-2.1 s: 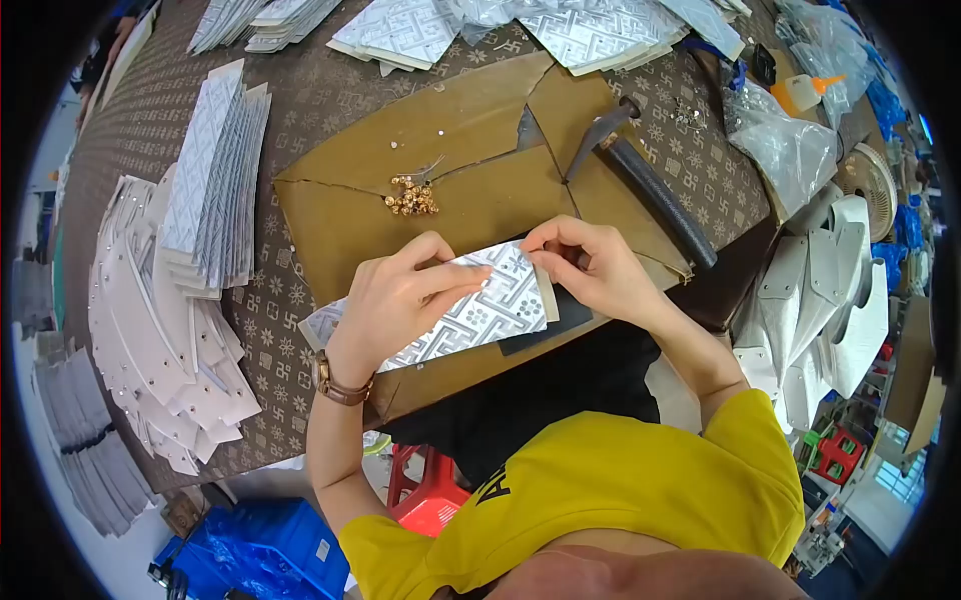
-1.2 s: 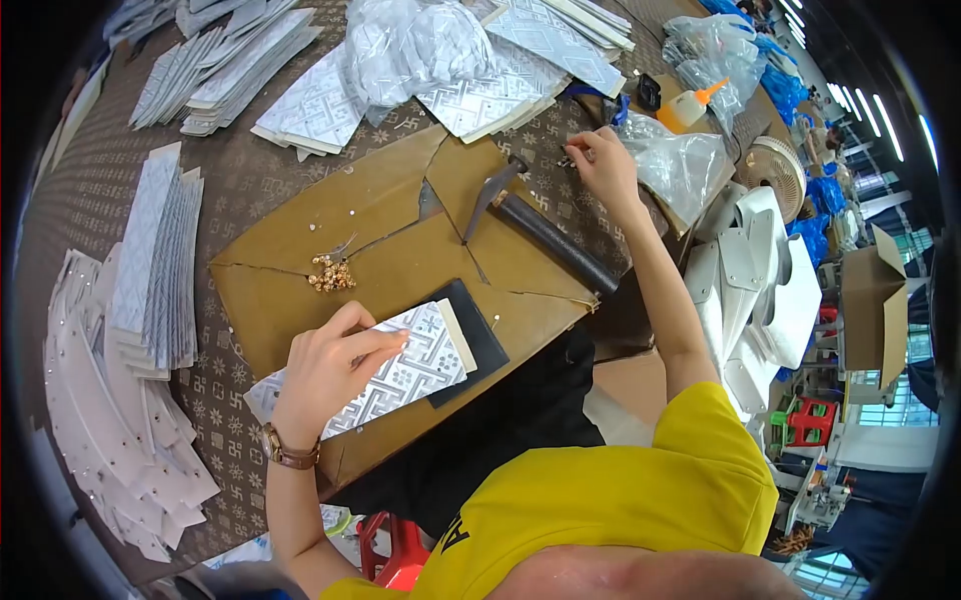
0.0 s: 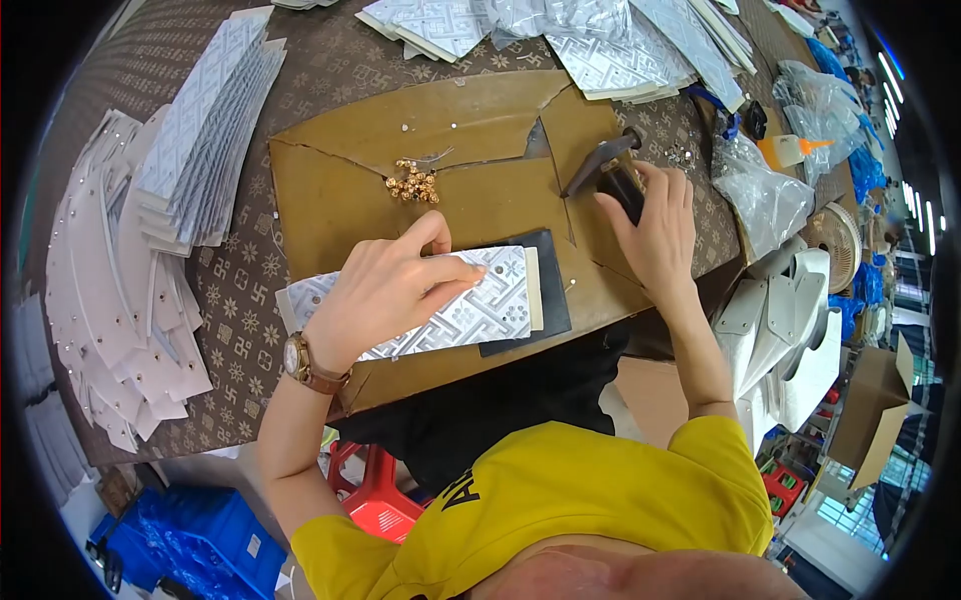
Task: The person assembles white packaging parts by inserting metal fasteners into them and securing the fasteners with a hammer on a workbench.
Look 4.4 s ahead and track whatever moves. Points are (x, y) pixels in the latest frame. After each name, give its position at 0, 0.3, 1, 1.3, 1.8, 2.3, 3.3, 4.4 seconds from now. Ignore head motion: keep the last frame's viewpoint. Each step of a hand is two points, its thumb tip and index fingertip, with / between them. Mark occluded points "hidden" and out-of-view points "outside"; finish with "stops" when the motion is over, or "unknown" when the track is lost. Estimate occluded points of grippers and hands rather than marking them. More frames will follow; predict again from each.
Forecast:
hammer with dark handle: (625, 189) (665, 196) (623, 182) (626, 198) stops
white panel with silver patterned backing: (420, 306) (418, 305) (390, 212) (342, 198) (400, 245) (408, 268) (410, 262) (401, 272)
left hand: (466, 287)/(463, 282) (465, 290)/(457, 283) (355, 179)/(356, 159) (312, 155)/(303, 130) (419, 227)/(399, 183) (447, 263)/(432, 214) (449, 265)/(449, 230) (454, 284)/(453, 243)
right hand: (612, 191)/(626, 171) (655, 233)/(656, 215) (613, 167)/(618, 155) (446, 205)/(443, 196) (501, 276)/(501, 269) (518, 257)/(514, 245) (686, 150)/(688, 146) (514, 289)/(498, 274)

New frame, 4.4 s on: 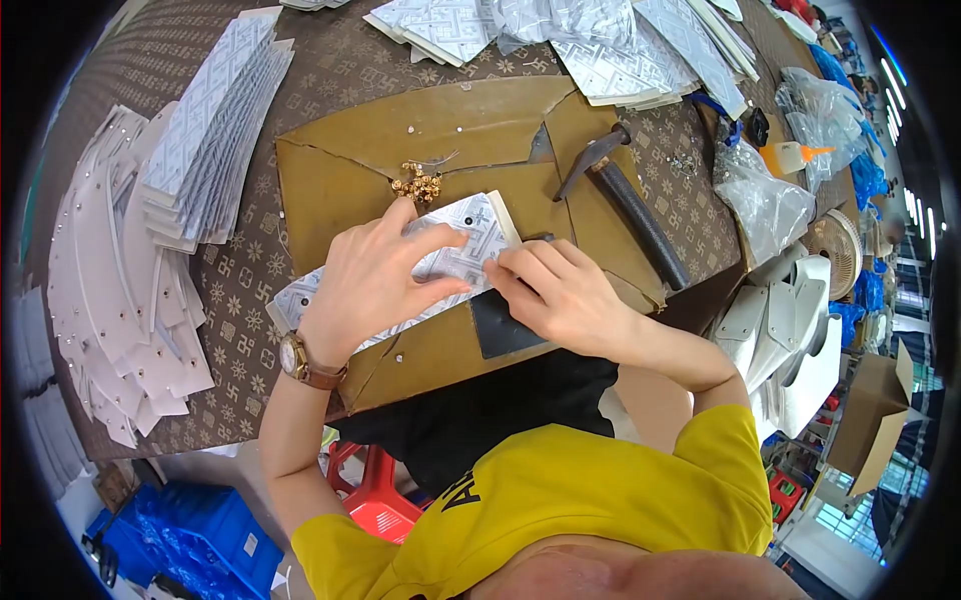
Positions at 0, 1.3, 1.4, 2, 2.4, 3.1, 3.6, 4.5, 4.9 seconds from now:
hammer with dark handle: (628, 204) (609, 177) (614, 191) stops
white panel with silver patterned backing: (405, 273) (404, 252) (342, 225) (401, 215) (83, 273) hidden hidden hidden hidden
white panel with silver patterned backing: (204, 99) (204, 99) (204, 99) (204, 99) (204, 99) (212, 94) (245, 124) (248, 167) (427, 300)
left hand: (457, 286)/(457, 245) (423, 238)/(433, 218) (344, 181)/(391, 206) (397, 215)/(404, 181) unknown
right hand: (516, 292)/(501, 276) (625, 164)/(632, 147) (577, 167)/(577, 152) (536, 127)/(512, 149) (506, 161)/(478, 186) (502, 147)/(482, 165) (471, 175)/(471, 168) (499, 279)/(497, 276) (563, 251)/(559, 239)

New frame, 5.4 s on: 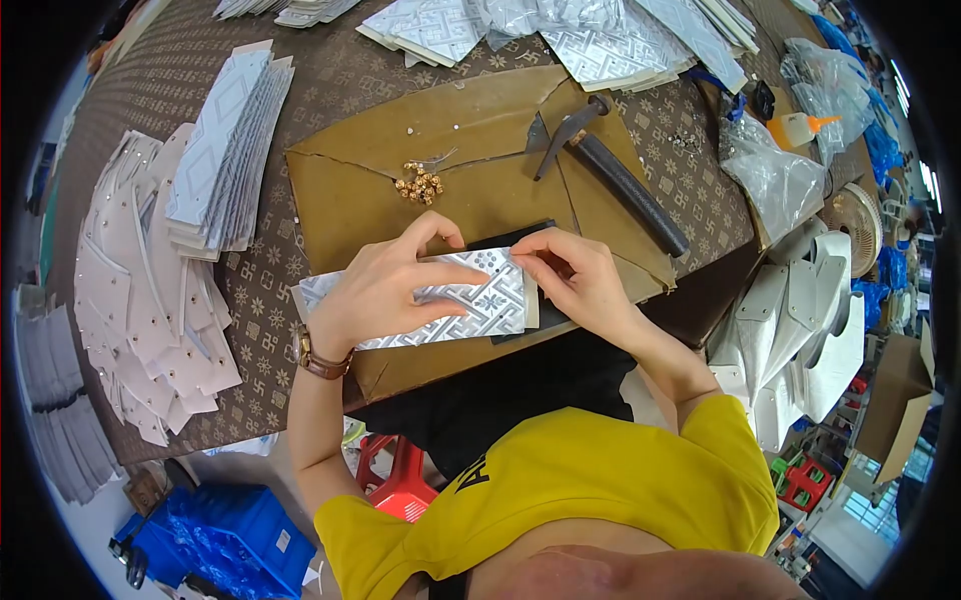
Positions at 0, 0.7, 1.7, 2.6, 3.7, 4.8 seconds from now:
hammer with dark handle: (613, 175) (613, 175) (613, 175) (613, 175) (613, 175) (563, 283)
left hand: (459, 316)/(478, 283) (461, 310)/(480, 284) (467, 290)/(477, 281) (452, 282)/(476, 278) (438, 281)/(466, 278) (458, 281)/(465, 276)
right hand: (520, 262)/(518, 253) (511, 257)/(510, 245) (706, 122)/(707, 117) (671, 130)/(671, 125) (507, 268)/(495, 257) (557, 300)/(552, 273)

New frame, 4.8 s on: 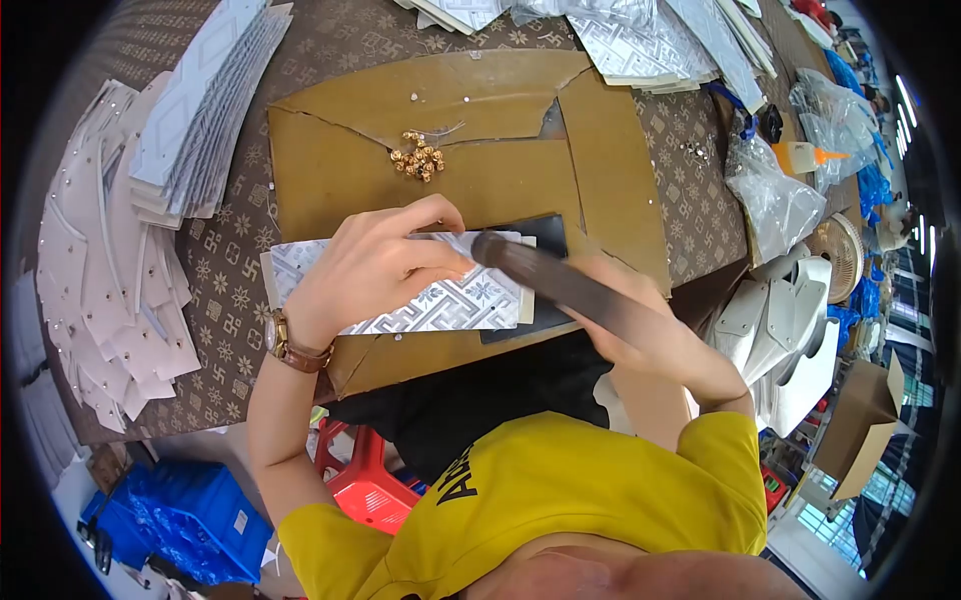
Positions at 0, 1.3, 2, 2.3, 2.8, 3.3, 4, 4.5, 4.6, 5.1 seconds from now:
hammer with dark handle: (568, 285) (627, 175) (627, 175) (627, 175) (627, 175) (627, 175) (627, 175) (627, 175) (617, 169) (616, 305)
white panel with silver patterned backing: (402, 285) (393, 233) (404, 257) (421, 254) (422, 252) (403, 260) stops
left hand: (455, 273)/(462, 267) (411, 213)/(400, 165) (442, 257)/(442, 205) (460, 258)/(461, 211) (452, 257)/(456, 213) (449, 259)/(451, 216) (446, 261)/(452, 220) (455, 270)/(453, 222) stops
right hand: (563, 304)/(560, 274) (509, 256)/(508, 249) (521, 249)/(518, 229) (567, 224)/(563, 207) (701, 149)/(702, 145) (685, 146)/(686, 142) (499, 257)/(497, 247) (566, 214)/(567, 190) (613, 168)/(623, 151) (590, 249)/(594, 239)

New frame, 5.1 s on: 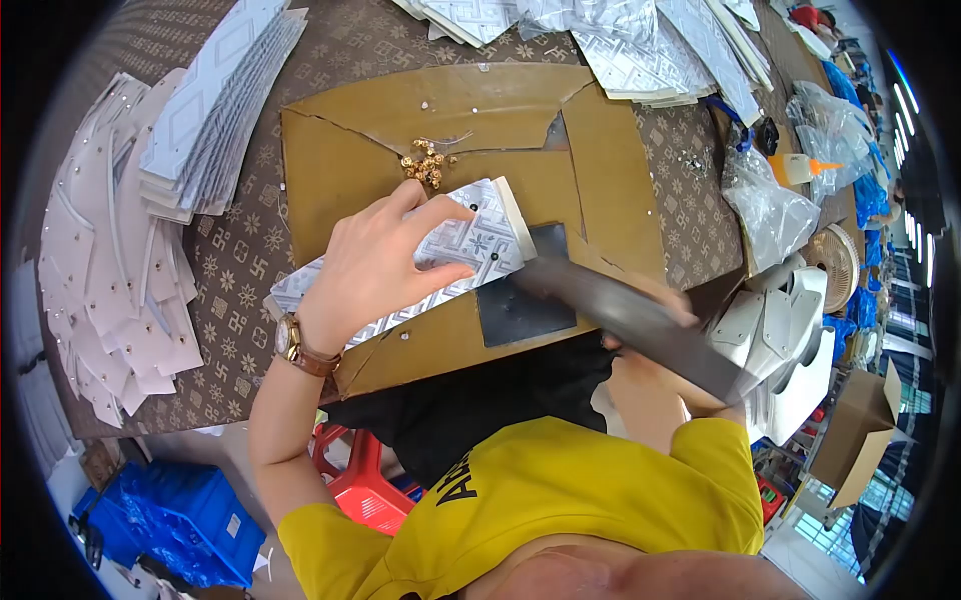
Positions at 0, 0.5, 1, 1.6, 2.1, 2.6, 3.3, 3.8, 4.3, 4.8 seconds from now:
hammer with dark handle: (616, 310) (646, 183) (640, 200) stops
white panel with silver patterned backing: (408, 264) (388, 249) (374, 215) (529, 258) (510, 296) (299, 135) (285, 148) (236, 162) (434, 284) (424, 288)
left hand: (460, 272)/(459, 223) (420, 196)/(427, 166) (487, 225)/(447, 135) (447, 241)/(480, 208) (490, 320)/(518, 302) (296, 157)/(284, 140) (272, 142)/(326, 132) (256, 196)/(277, 181) (437, 291)/(464, 246) (461, 306)/(490, 273)
right hand: (592, 255)/(595, 246) (637, 169)/(642, 148) (500, 115)/(470, 138) (522, 106)/(498, 108) (476, 131)/(454, 138) (454, 191)/(459, 174) (446, 200)/(453, 191) (509, 280)/(508, 273) (550, 277)/(556, 246) (532, 278)/(530, 263)

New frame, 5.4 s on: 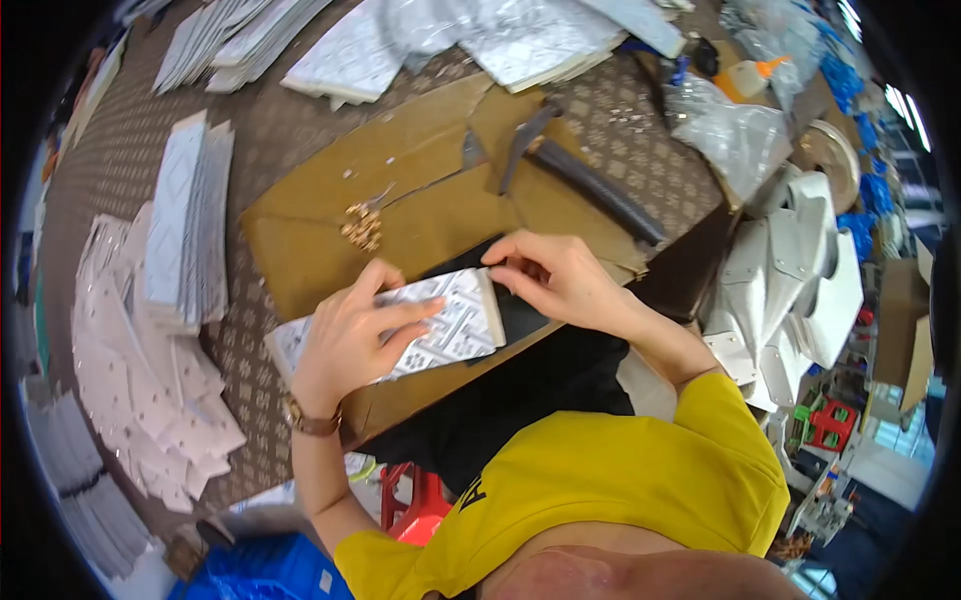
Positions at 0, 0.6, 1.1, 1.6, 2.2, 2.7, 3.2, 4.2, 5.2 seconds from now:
hammer with dark handle: (580, 180) (580, 180) (580, 180) (580, 180) (596, 174) (563, 167) (557, 177) stops
white panel with silver patterned backing: (396, 327) (394, 332) (383, 335) (380, 338) (383, 339) (375, 337) (303, 270) (335, 283) (379, 305)
left hand: (425, 333)/(440, 308) (420, 329)/(434, 307) (419, 321)/(434, 308) (416, 320)/(432, 309) (420, 326)/(425, 308) (403, 317)/(406, 300) (282, 246)/(269, 227) (322, 258)/(310, 241) (424, 309)/(401, 269)
right hand: (500, 276)/(496, 263) (625, 115)/(627, 111) (495, 251)/(487, 248) (486, 310)/(465, 308) (580, 236)/(586, 222) (551, 180)/(556, 164) (381, 251)/(378, 240) (446, 292)/(431, 280) (475, 275)/(465, 260)

